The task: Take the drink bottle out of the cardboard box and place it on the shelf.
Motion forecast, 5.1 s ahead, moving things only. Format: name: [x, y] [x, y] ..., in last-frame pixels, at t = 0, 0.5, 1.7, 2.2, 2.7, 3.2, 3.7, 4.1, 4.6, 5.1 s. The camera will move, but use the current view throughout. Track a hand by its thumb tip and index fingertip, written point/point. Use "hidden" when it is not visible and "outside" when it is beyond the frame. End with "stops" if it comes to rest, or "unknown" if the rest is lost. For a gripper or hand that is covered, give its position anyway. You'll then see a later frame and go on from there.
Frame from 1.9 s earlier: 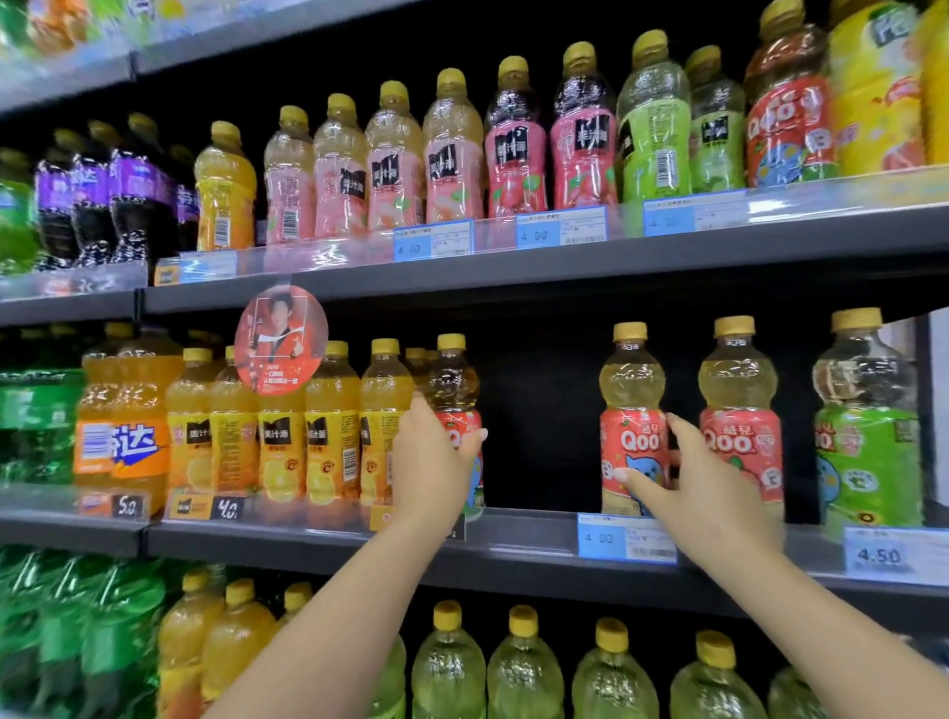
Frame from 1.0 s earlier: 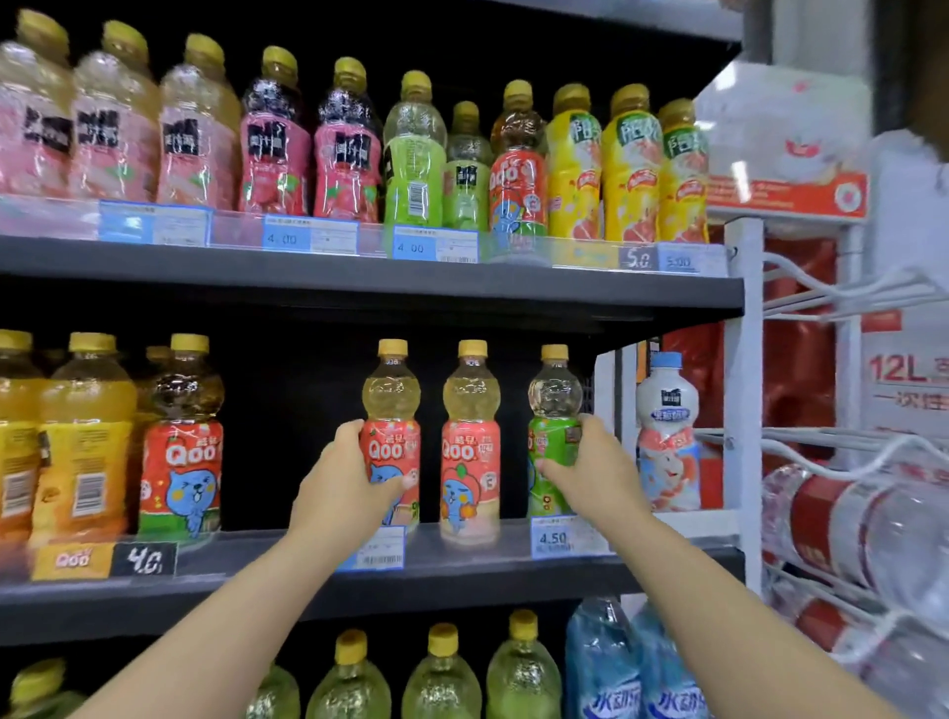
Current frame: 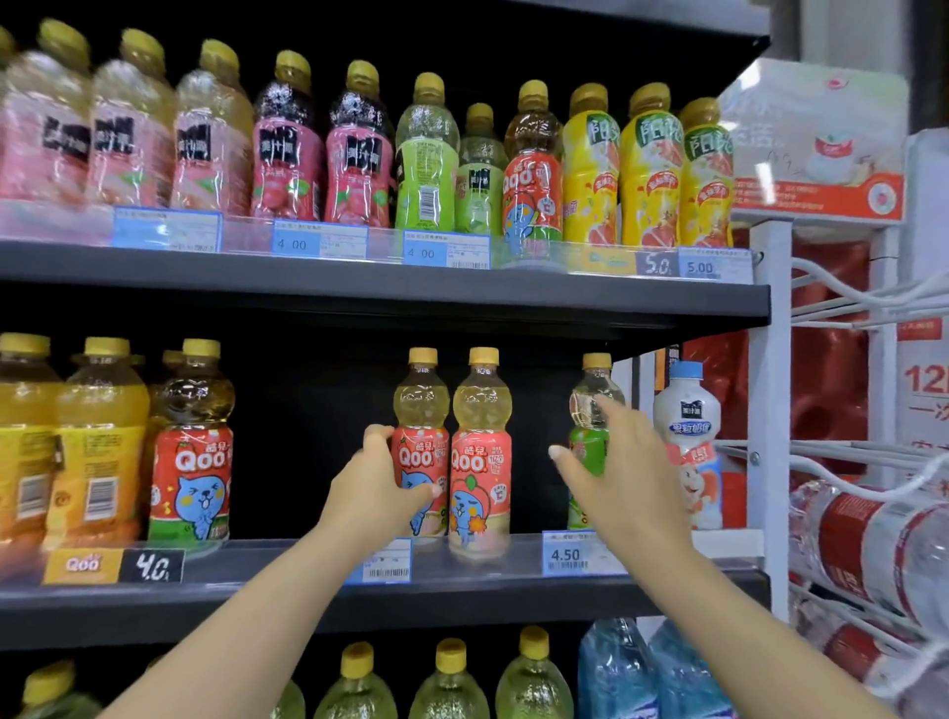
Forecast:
pink-label Qoo peach bottle: [421, 448] [448, 444] [480, 443] stops
pink-label Qoo peach bottle: [482, 451] [502, 452] [510, 445] [497, 442] stops
left hand: [437, 483]/[396, 429] [463, 487]/[432, 433] [466, 496]/[461, 445] [466, 518]/[448, 466] outside outside unknown
right hand: [549, 446]/[592, 391] [480, 480]/[517, 439] [493, 471]/[526, 458] [505, 501]/[527, 452] outside outside unknown

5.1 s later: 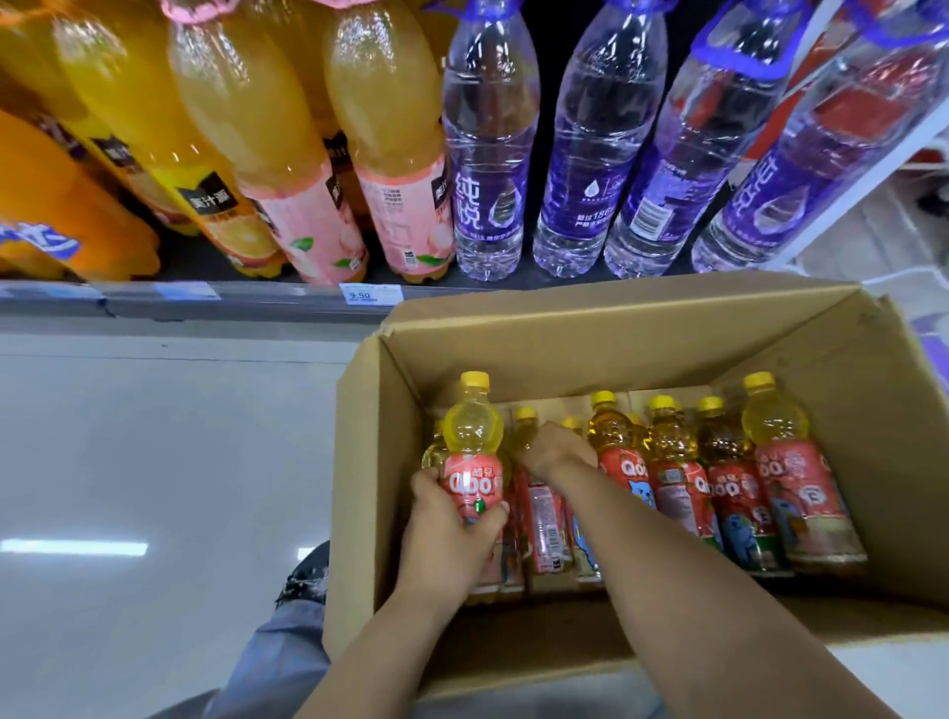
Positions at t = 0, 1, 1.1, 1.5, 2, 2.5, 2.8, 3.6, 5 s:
pink-label Qoo peach bottle: [581, 511] outside hidden hidden hidden hidden hidden hidden hidden
left hand: [502, 502]/[450, 470] [891, 39]/outside unknown

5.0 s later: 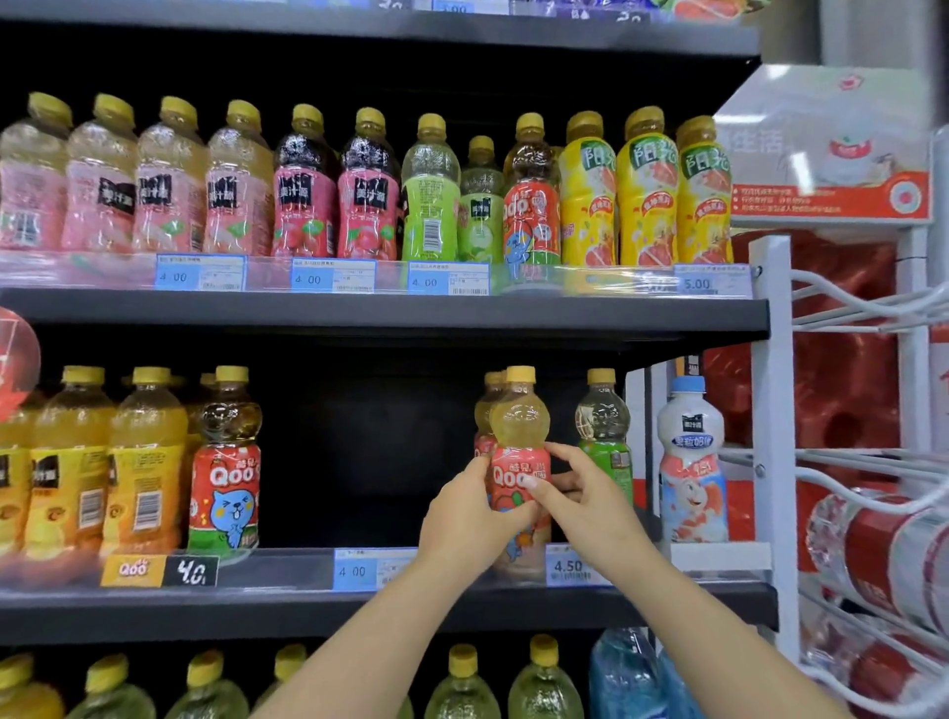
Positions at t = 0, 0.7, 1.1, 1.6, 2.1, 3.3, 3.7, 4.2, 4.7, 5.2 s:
red-label Qoo bottle with amber drink: hidden hidden hidden hidden outside outside [25, 671] [85, 455] [181, 438] [193, 446]
red-label Qoo bottle with amber drink: hidden hidden hidden hidden hidden hidden [343, 658] [312, 441] [318, 466] [321, 467]
left hand: [547, 501]/[515, 470] outside outside outside outside outside [113, 718]/[28, 606] [129, 497]/[60, 416] [224, 465]/[158, 405] [230, 472]/[163, 410]
right hand: [524, 476]/[536, 439] outside outside outside outside outside [386, 630]/[451, 549] [322, 455]/[378, 414] [322, 478]/[369, 443] [328, 477]/[373, 441]

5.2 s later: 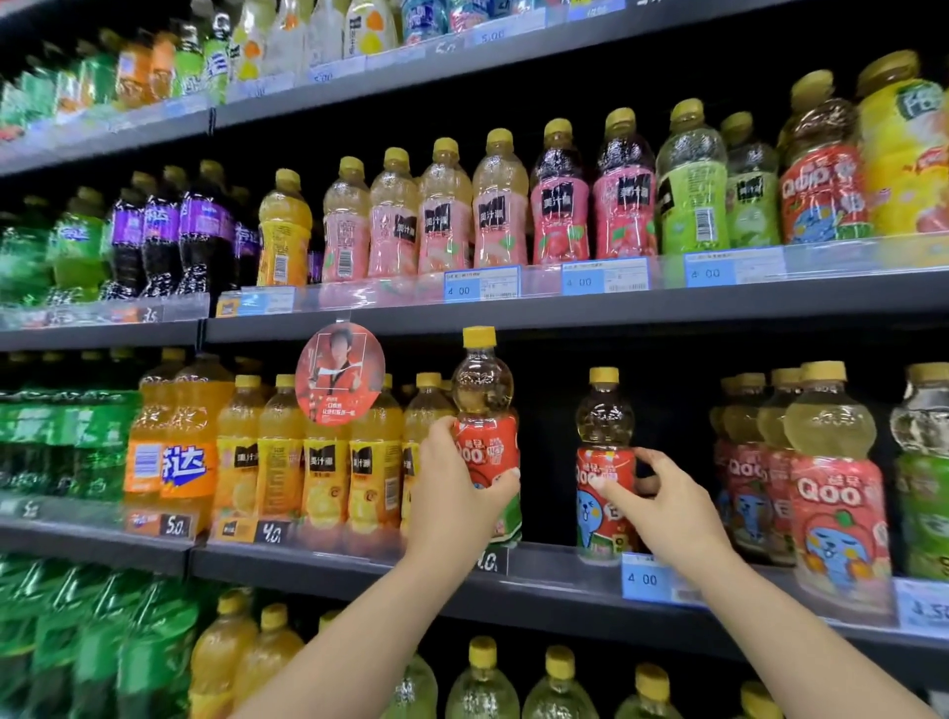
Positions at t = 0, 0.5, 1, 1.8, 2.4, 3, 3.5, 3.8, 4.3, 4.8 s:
red-label Qoo bottle with amber drink: [485, 440] [494, 454] [495, 460] [512, 456] stops
red-label Qoo bottle with amber drink: [603, 465] [606, 465] [603, 466] [597, 466] [502, 461] stops
left hand: [519, 466]/[458, 408] [523, 488]/[465, 431] [520, 491]/[471, 454] [524, 480]/[491, 449] [473, 531]/[447, 492] outside unknown
right hand: [598, 477]/[628, 443] [597, 477]/[628, 443] [598, 478]/[626, 441] [587, 495]/[620, 447] [499, 493]/[528, 441] outside unknown

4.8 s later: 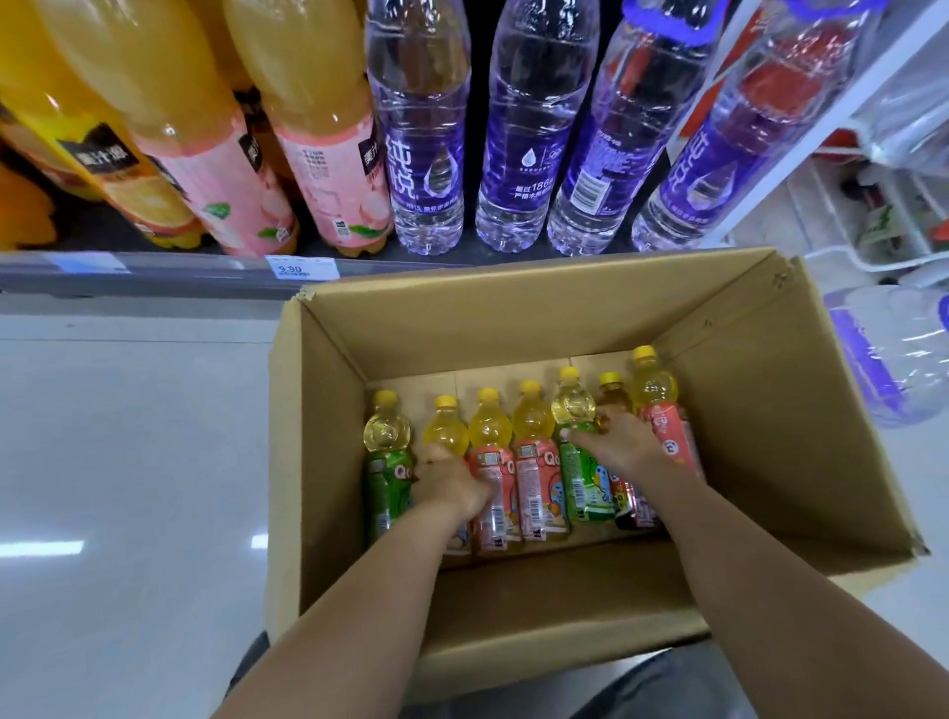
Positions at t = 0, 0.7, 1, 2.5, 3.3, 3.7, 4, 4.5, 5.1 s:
pink-label Qoo peach bottle: [448, 474] [452, 476] [465, 429] hidden hidden hidden hidden hidden hidden
left hand: [500, 485]/[447, 459] [475, 478]/[436, 472] [488, 437]/[446, 408] unknown

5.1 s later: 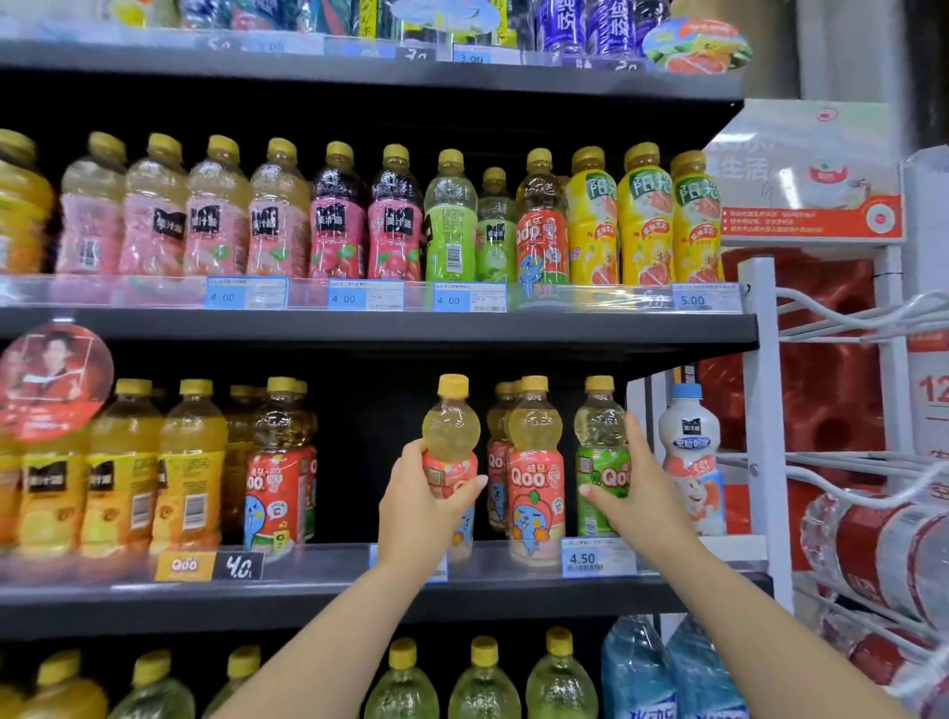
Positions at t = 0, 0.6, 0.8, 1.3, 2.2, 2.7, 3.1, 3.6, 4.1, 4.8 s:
pink-label Qoo peach bottle: [449, 467] [474, 469] stops
left hand: [486, 475]/[444, 445] [502, 471]/[457, 459] [501, 477]/[462, 463] [500, 500]/[448, 453] [503, 501]/[442, 461] [506, 502]/[443, 461] [507, 501]/[447, 460] [496, 515]/[467, 474] [486, 504]/[446, 450] outside
right hand: [580, 485]/[627, 406] [577, 488]/[626, 425] [583, 503]/[621, 441] [593, 477]/[637, 445] [573, 506]/[609, 441] [564, 508]/[590, 442] [558, 506]/[597, 438] [595, 503]/[619, 438] [627, 535]/[640, 456] outside/[692, 706]

